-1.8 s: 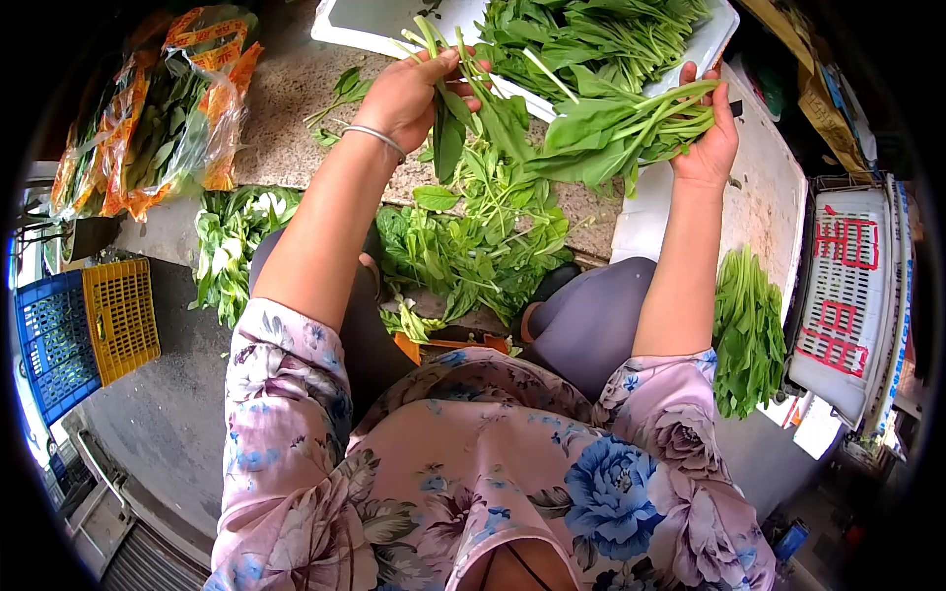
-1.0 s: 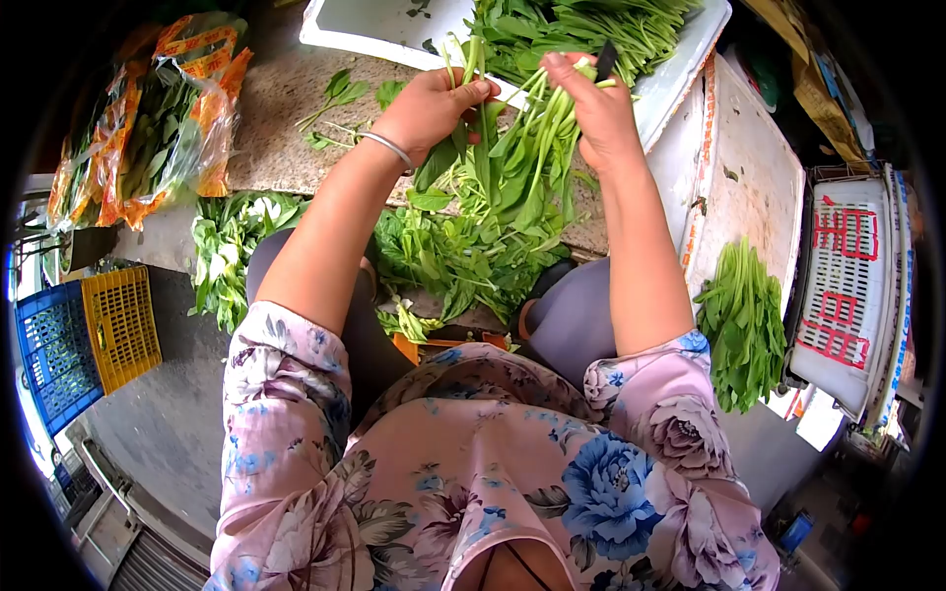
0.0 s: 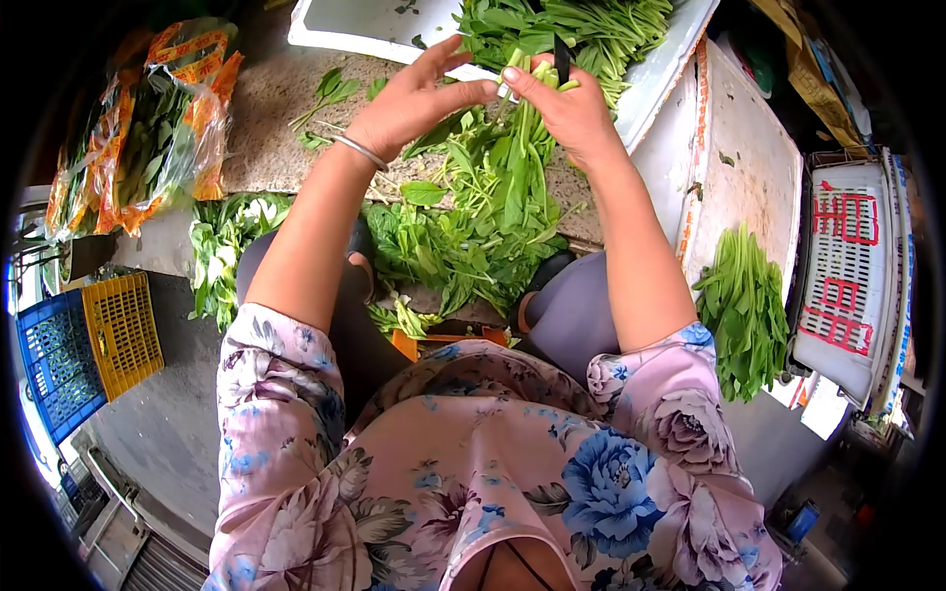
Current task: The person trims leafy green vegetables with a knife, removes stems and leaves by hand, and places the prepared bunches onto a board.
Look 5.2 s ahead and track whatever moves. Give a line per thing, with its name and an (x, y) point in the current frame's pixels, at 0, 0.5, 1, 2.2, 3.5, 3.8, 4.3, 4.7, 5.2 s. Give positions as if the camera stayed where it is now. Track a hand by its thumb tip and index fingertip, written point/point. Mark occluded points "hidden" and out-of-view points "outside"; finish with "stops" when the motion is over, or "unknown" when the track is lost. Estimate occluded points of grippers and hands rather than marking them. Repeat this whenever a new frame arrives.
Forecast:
small knife with green handle: (562, 62) (528, 70) hidden (553, 108) hidden (550, 88) (578, 128) (611, 113) (649, 98)
large bunch of leafy greens: (520, 148) (476, 160) (451, 125) (455, 123) (444, 57) (447, 98) (406, 95) (414, 99) (417, 96)
left hand: (488, 95)/(455, 45) (520, 160)/(501, 110) (493, 86)/(489, 91) (501, 62)/(500, 73) (489, 75)/(481, 49) (488, 79)/(474, 67) (441, 71)/(427, 65) (456, 68)/(441, 66) (450, 63)/(443, 62)
right hand: (509, 75)/(517, 74) (470, 94)/(491, 73) (602, 109)/(609, 109) (541, 50)/(505, 58) (520, 69)/(525, 65) (539, 38)/(512, 46) (514, 68)/(516, 88) (600, 74)/(612, 70) (626, 59)/(612, 67)

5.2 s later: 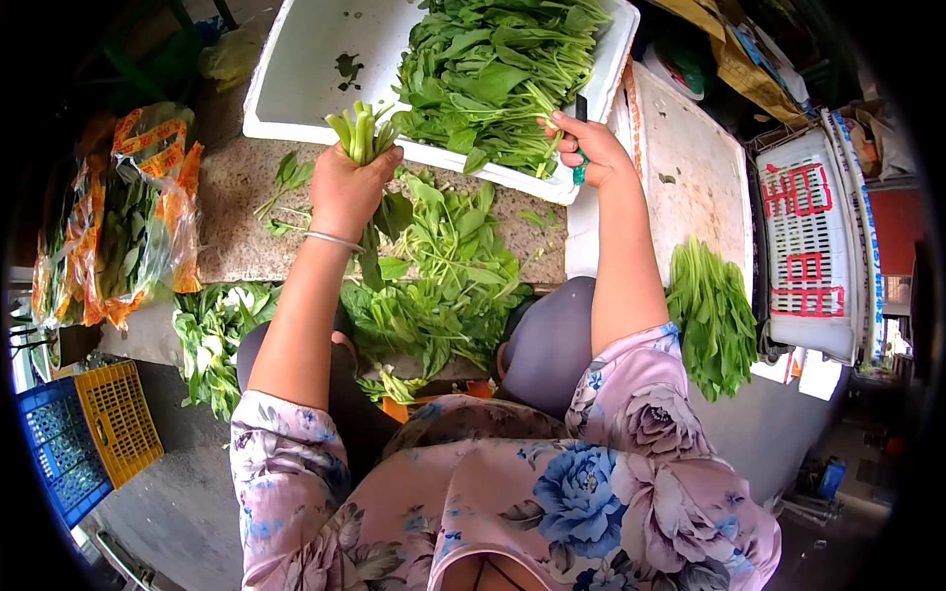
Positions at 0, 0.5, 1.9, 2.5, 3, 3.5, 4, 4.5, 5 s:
small knife with green handle: (581, 145) (569, 150) (510, 173) (495, 192) (500, 189) (501, 137) (493, 146) (514, 146) (486, 129)
large bunch of leafy greens: (370, 189) (388, 171) (409, 203) (410, 207) (410, 213) (414, 214) (421, 207) (389, 182) (404, 227)
left hand: (395, 153)/(388, 152) (416, 152)/(401, 145) (441, 151)/(428, 149) (432, 147)/(426, 141) (422, 142)/(433, 139) (422, 143)/(430, 136) (433, 149)/(433, 140) (355, 120)/(369, 123) (434, 176)/(432, 172)
right hand: (554, 112)/(543, 122) (542, 158)/(548, 161) (494, 111)/(480, 89) (456, 138)/(443, 117) (463, 134)/(442, 118) (465, 126)/(460, 112) (451, 135)/(452, 135) (504, 116)/(493, 115) (445, 123)/(452, 125)

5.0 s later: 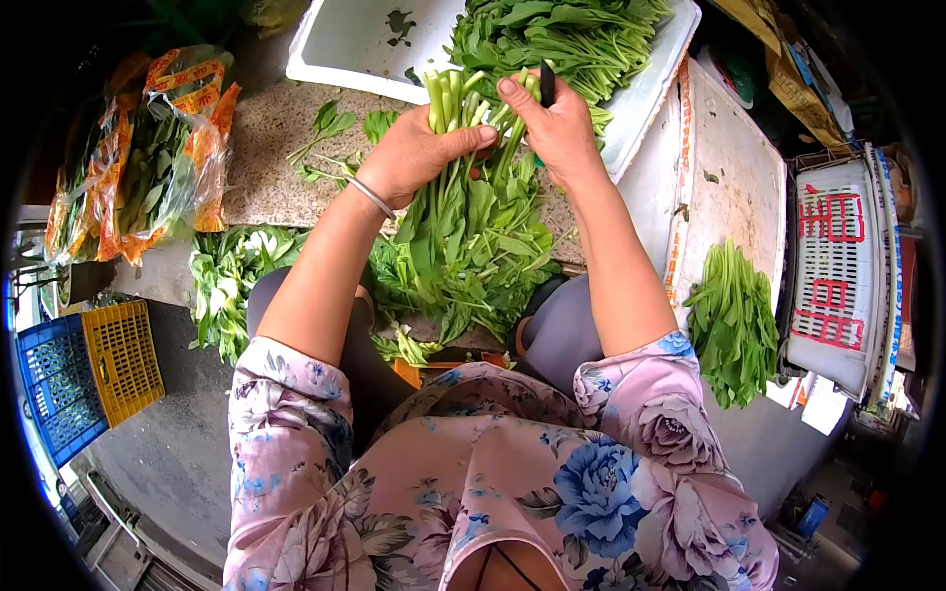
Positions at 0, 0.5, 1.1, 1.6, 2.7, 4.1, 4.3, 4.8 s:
small knife with green handle: (547, 92) (525, 115) (530, 114) (520, 107) hidden (646, 134) (614, 150) (587, 154)
large bunch of leafy greens: (451, 177) (457, 177) (456, 188) (457, 203) (734, 322) (742, 319) stops
bunch of leafy greens: hidden hidden hidden hidden hidden (571, 88) (563, 97) (505, 122)
left hand: (490, 129)/(486, 127) (496, 144)/(487, 124) (501, 158)/(503, 121) (496, 183)/(500, 152) (506, 131)/(503, 124) (511, 99)/(514, 72) (527, 114)/(559, 80) (500, 140)/(521, 124)
right hand: (508, 78)/(512, 84) (481, 120)/(483, 120) (485, 115)/(481, 101) (465, 125)/(465, 112) (749, 311)/(764, 307) (607, 132)/(617, 137) (573, 138)/(581, 150) (548, 143)/(550, 153)

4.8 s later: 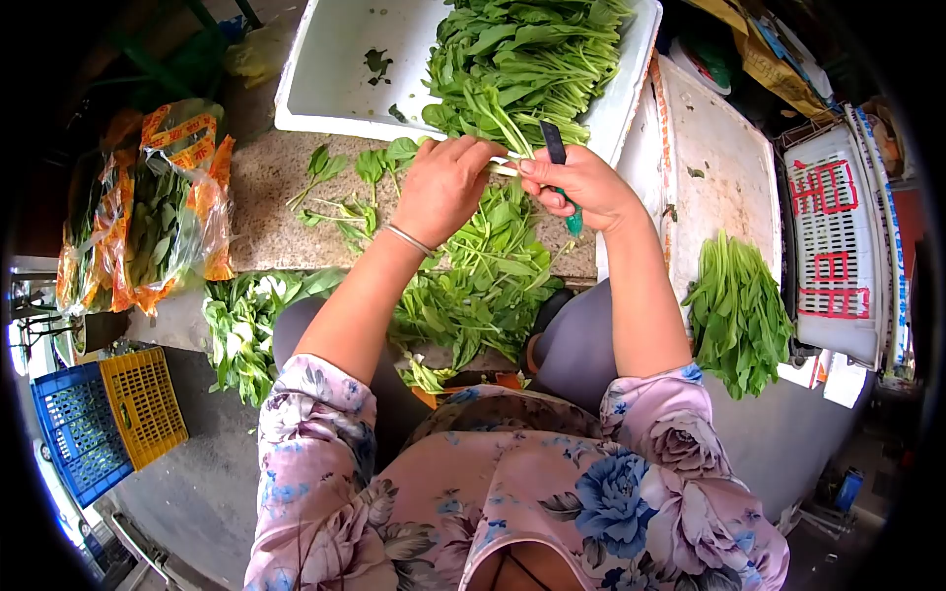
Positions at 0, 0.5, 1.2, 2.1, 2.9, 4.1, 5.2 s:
small knife with green handle: (562, 174) (546, 167) (543, 213) (496, 147) hidden hidden hidden
bunch of leafy greens: (480, 155) (473, 175) (428, 193) (441, 214) (440, 200) (438, 215) (404, 159)
left hand: (479, 173)/(496, 154) (494, 181)/(494, 152) (457, 151)/(450, 157) (471, 174)/(443, 126) (455, 179)/(448, 151) (445, 182)/(454, 190) (438, 143)/(438, 132)
right hand: (522, 170)/(526, 179) (508, 143)/(506, 161) (495, 153)/(487, 138) (488, 154)/(489, 144) (486, 164)/(489, 164) (461, 167)/(458, 174) (572, 113)/(577, 110)

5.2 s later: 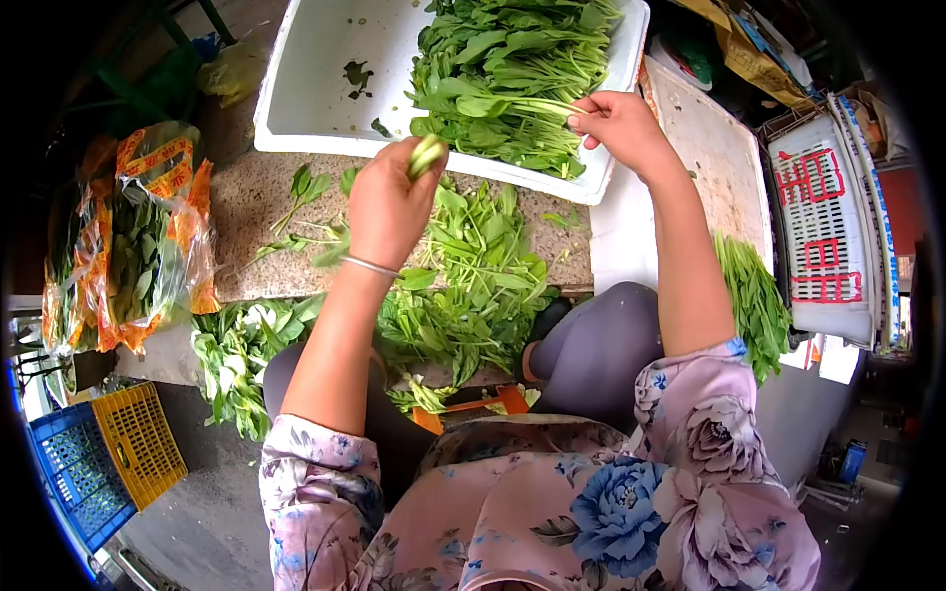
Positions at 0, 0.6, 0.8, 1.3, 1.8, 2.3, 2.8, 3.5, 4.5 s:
small knife with green handle: hidden (531, 190) (520, 192) hidden hidden hidden hidden (628, 160) (522, 178)
bunch of leafy greens: (402, 180) (425, 231) (416, 233) (401, 228) (386, 185) (404, 182) (400, 197) (419, 187) (472, 187)
handful of leafy green stalks: hidden hidden hidden hidden hidden (509, 137) (524, 126) (544, 156) (544, 156)
left hand: (439, 162)/(437, 148) (466, 192)/(452, 186) (459, 194)/(444, 189) (432, 187)/(424, 183) (414, 158)/(404, 156) (423, 163)/(415, 154) (429, 161)/(418, 161) (449, 167)/(436, 166) (506, 185)/(497, 169)
right hand: (572, 123)/(576, 119) (529, 132)/(483, 164) (524, 138)/(477, 161) (452, 212)/(461, 229) (550, 154)/(566, 123) (553, 163)/(559, 145) (584, 161)/(588, 147) (611, 163)/(627, 172) (530, 191)/(535, 189)

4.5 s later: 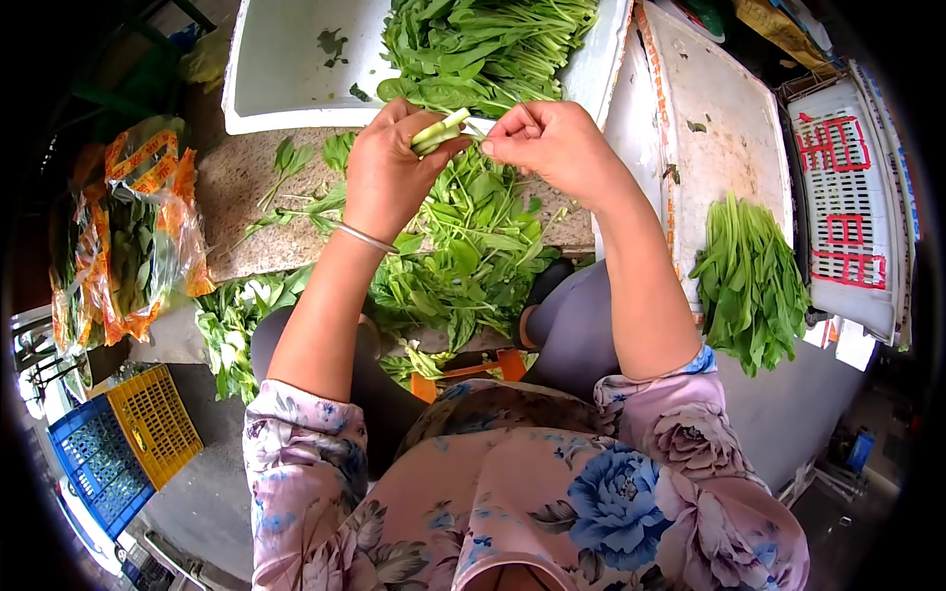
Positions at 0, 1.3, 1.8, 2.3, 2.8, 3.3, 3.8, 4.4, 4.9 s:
small knife with green handle: (479, 133) (586, 105) (605, 131) (632, 106) (629, 101) (515, 116) (467, 126) (374, 145) (399, 124)
bunch of leafy greens: (421, 148) (374, 170) (369, 197) (375, 189) (352, 182) (366, 171) (376, 178) (350, 207) (353, 208)
handful of leafy green stalks: (466, 92) (466, 92) (513, 104) (523, 64) (489, 34) hidden hidden hidden hidden
left hand: (460, 142)/(449, 125) (404, 141)/(387, 137) (385, 132)/(383, 135) (390, 121)/(386, 127) (355, 111)/(350, 118) (424, 155)/(406, 143) (420, 185)/(395, 156) (380, 181)/(379, 182) (387, 201)/(381, 197)
right hand: (488, 147)/(496, 144) (567, 128)/(580, 104) (570, 124)/(574, 123) (604, 74)/(599, 69) (598, 68)/(597, 61) (471, 134)/(460, 115) (417, 115)/(407, 122) (375, 157)/(373, 125) (401, 138)/(386, 126)

